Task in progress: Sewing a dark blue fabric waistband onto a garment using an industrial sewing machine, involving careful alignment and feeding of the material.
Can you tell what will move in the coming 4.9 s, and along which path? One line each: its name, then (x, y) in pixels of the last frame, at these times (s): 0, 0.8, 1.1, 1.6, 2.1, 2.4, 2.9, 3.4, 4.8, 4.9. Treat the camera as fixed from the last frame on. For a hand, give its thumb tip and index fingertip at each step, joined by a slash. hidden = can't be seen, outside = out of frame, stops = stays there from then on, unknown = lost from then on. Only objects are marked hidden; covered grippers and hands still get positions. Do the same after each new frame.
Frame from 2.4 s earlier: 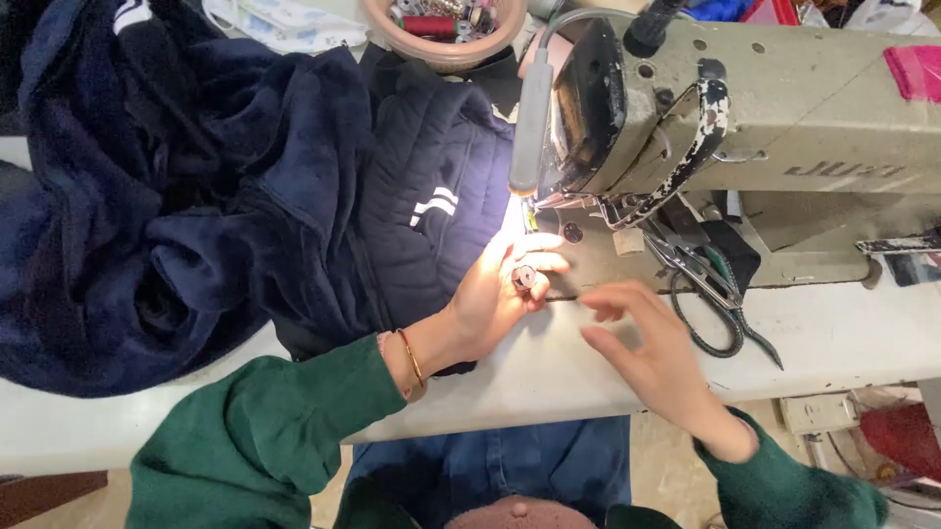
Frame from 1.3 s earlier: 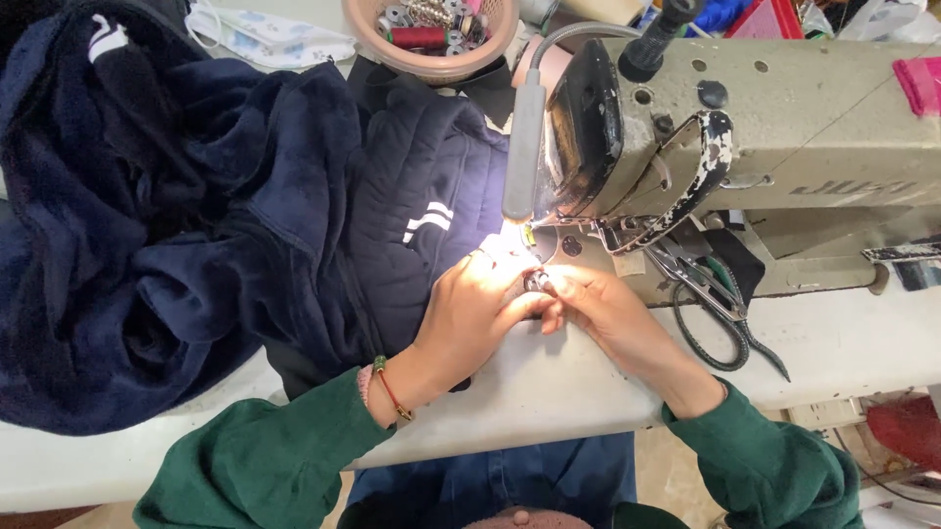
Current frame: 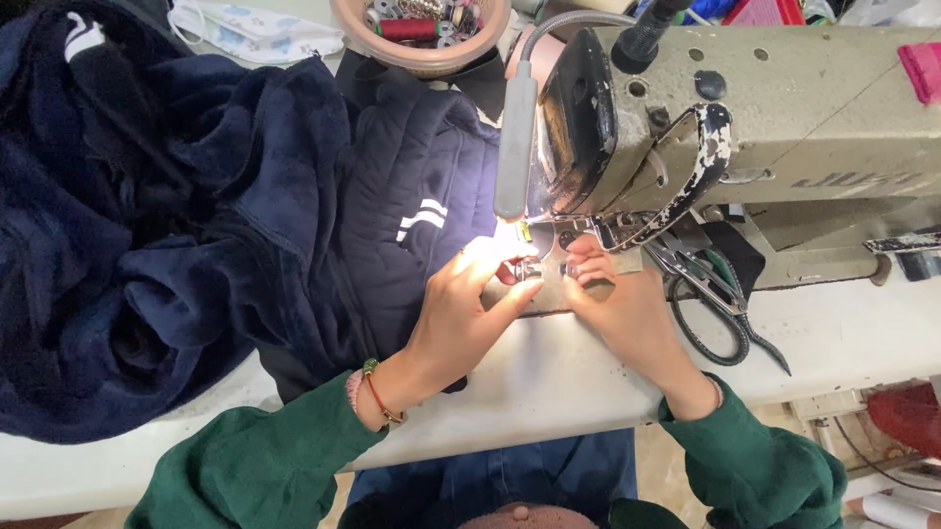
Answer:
metal bobbin case: (526, 270) (538, 327) stops
small metal bobbin with dark thread: (529, 270) (550, 275) (544, 278) (520, 273) (514, 266) (519, 268) (516, 265) (519, 269) (537, 282) (536, 282)
left hand: (532, 283)/(518, 266) (522, 271)/(530, 252) (531, 288)/(529, 260) (520, 279)/(528, 263) (516, 278)/(515, 261) (520, 282)/(511, 269) (523, 284)/(508, 271) (527, 288)/(514, 275) (536, 297)/(537, 271) (542, 303)/(539, 269)
right hand: (566, 284)/(577, 252) (552, 295)/(565, 254) (540, 293)/(547, 263) (527, 295)/(531, 279) (559, 277)/(555, 284) (533, 284)/(537, 275) (570, 271)/(561, 278) (547, 276)/(549, 282) (545, 287)/(544, 280) (547, 287)/(545, 286)

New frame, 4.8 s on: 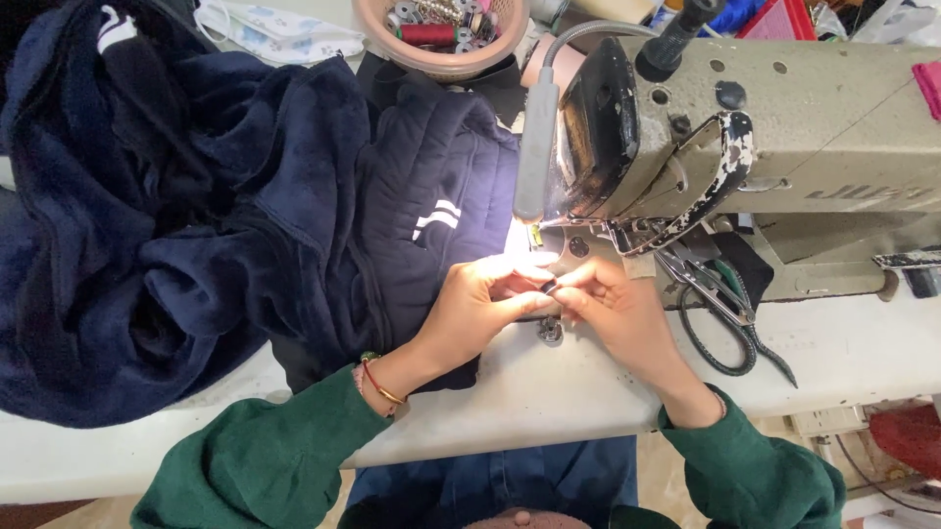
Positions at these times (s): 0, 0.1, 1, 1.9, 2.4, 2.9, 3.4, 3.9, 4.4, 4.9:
small metal bobbin with dark thread: (550, 287) (550, 287) (530, 275) (528, 270) (538, 277) (533, 262) (528, 269) (536, 264) stops
left hand: (550, 301)/(551, 276) (556, 308)/(553, 274) (529, 263)/(516, 260) (524, 264)/(522, 247) (526, 269)/(537, 261) (535, 275)/(532, 245) (532, 266)/(533, 249) (524, 268)/(525, 245) (534, 275)/(532, 260) (537, 281)/(532, 264)
right hand: (557, 292)/(557, 286) (559, 292)/(557, 291) (614, 263)/(627, 323) (683, 283)/(664, 304) (705, 254)/(693, 266) (700, 276)/(691, 291) (654, 273)/(637, 293) (557, 288)/(558, 267) (551, 284)/(552, 283) (572, 279)/(567, 291)

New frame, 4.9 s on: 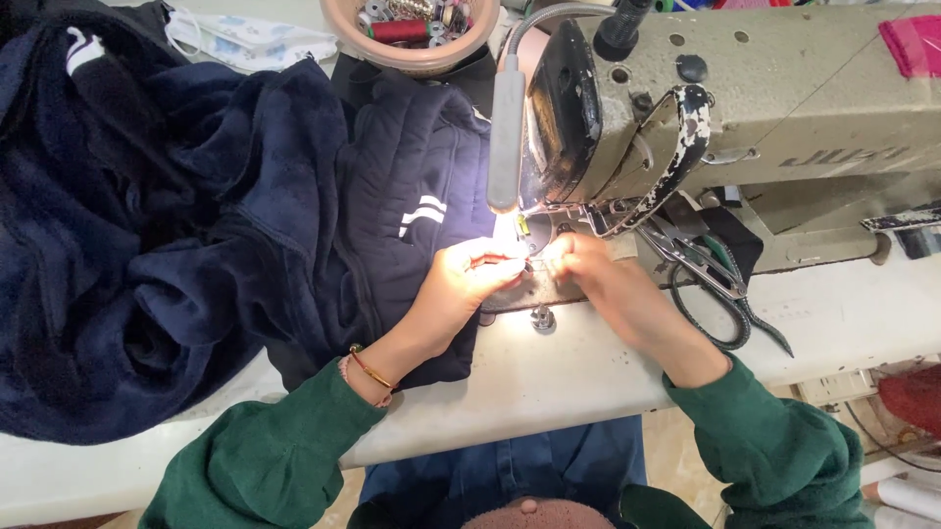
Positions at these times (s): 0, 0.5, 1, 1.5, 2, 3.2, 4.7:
small metal bobbin with dark thread: (525, 262) (521, 265) (517, 274) (521, 270) (525, 271) (525, 273) (529, 287)
silver thread snips: (697, 262) (687, 256) (678, 252) (600, 297) (585, 271) (648, 258) hidden
left hand: (525, 271)/(520, 254) (525, 272)/(520, 253) (519, 278)/(522, 266) (531, 286)/(522, 261) (530, 290)/(525, 261) (530, 295)/(525, 268) (549, 307)/(550, 278)
right hand: (561, 266)/(557, 278) (672, 257)/(643, 261) (672, 258)/(682, 233) (594, 295)/(596, 295) (579, 277)/(586, 270) (615, 260)/(635, 231) (647, 287)/(643, 288)

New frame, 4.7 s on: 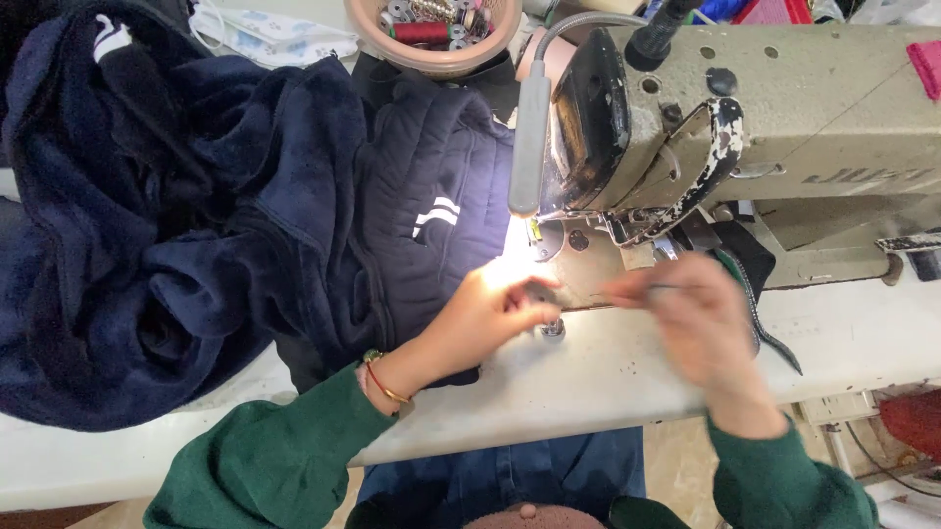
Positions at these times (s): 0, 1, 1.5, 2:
metal bobbin case: (551, 326) (559, 284) (550, 279) (554, 294)
left hand: (558, 314)/(560, 285) (561, 296)/(568, 273) (551, 283)/(555, 263) (554, 291)/(558, 274)
right hand: (657, 298)/(654, 299) (561, 296)/(569, 276) (560, 289)/(560, 284) (573, 277)/(576, 278)

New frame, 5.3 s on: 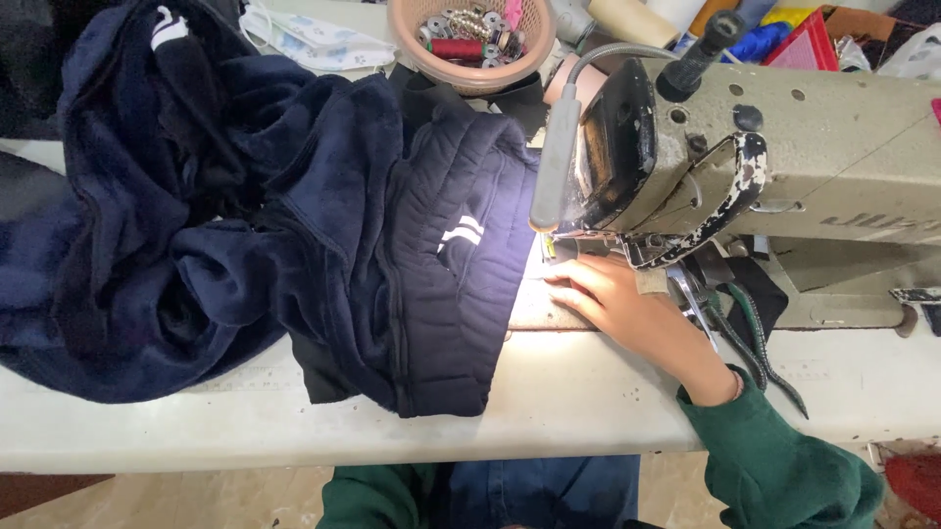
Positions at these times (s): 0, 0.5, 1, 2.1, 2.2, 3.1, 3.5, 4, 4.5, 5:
silver thread snips: (692, 306) (692, 306) (692, 306) (692, 306) (692, 306) (590, 289) (551, 283) (546, 292) hidden hidden
navy fleece-lined trousers: (287, 222) (287, 222) (287, 222) (267, 232) (267, 236) (273, 236) stops
right hand: (550, 291)/(545, 282) (553, 291)/(547, 281) (549, 287)/(544, 280) (552, 287)/(553, 281) (550, 284)/(551, 279) (663, 298)/(666, 287) (552, 298)/(574, 305) (538, 307)/(561, 300) (552, 274)/(546, 260) (560, 300)/(569, 296)

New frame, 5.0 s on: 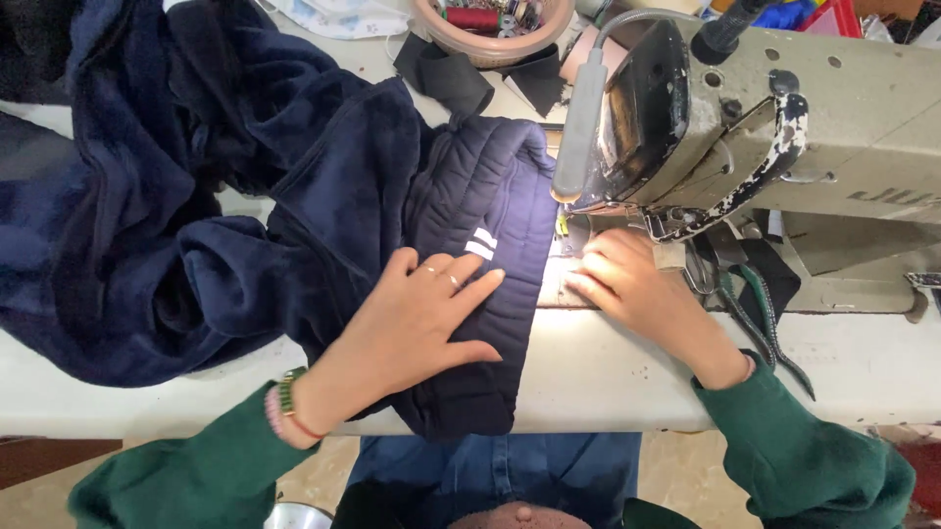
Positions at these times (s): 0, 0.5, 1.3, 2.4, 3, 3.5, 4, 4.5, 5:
left hand: (503, 358)/(498, 278) (553, 327)/(524, 240) (509, 321)/(479, 299) (493, 284)/(465, 275) (492, 288)/(475, 266) (547, 301)/(480, 274) (496, 209)/(484, 210) (453, 213)/(457, 186) (449, 226)/(474, 188)
right hand: (570, 280)/(579, 277) (562, 247)/(571, 231) (573, 232)/(582, 226) (521, 297)/(523, 271) (524, 296)/(523, 271) (535, 288)/(550, 272) (504, 338)/(487, 298) (515, 309)/(501, 285) (513, 303)/(497, 277)

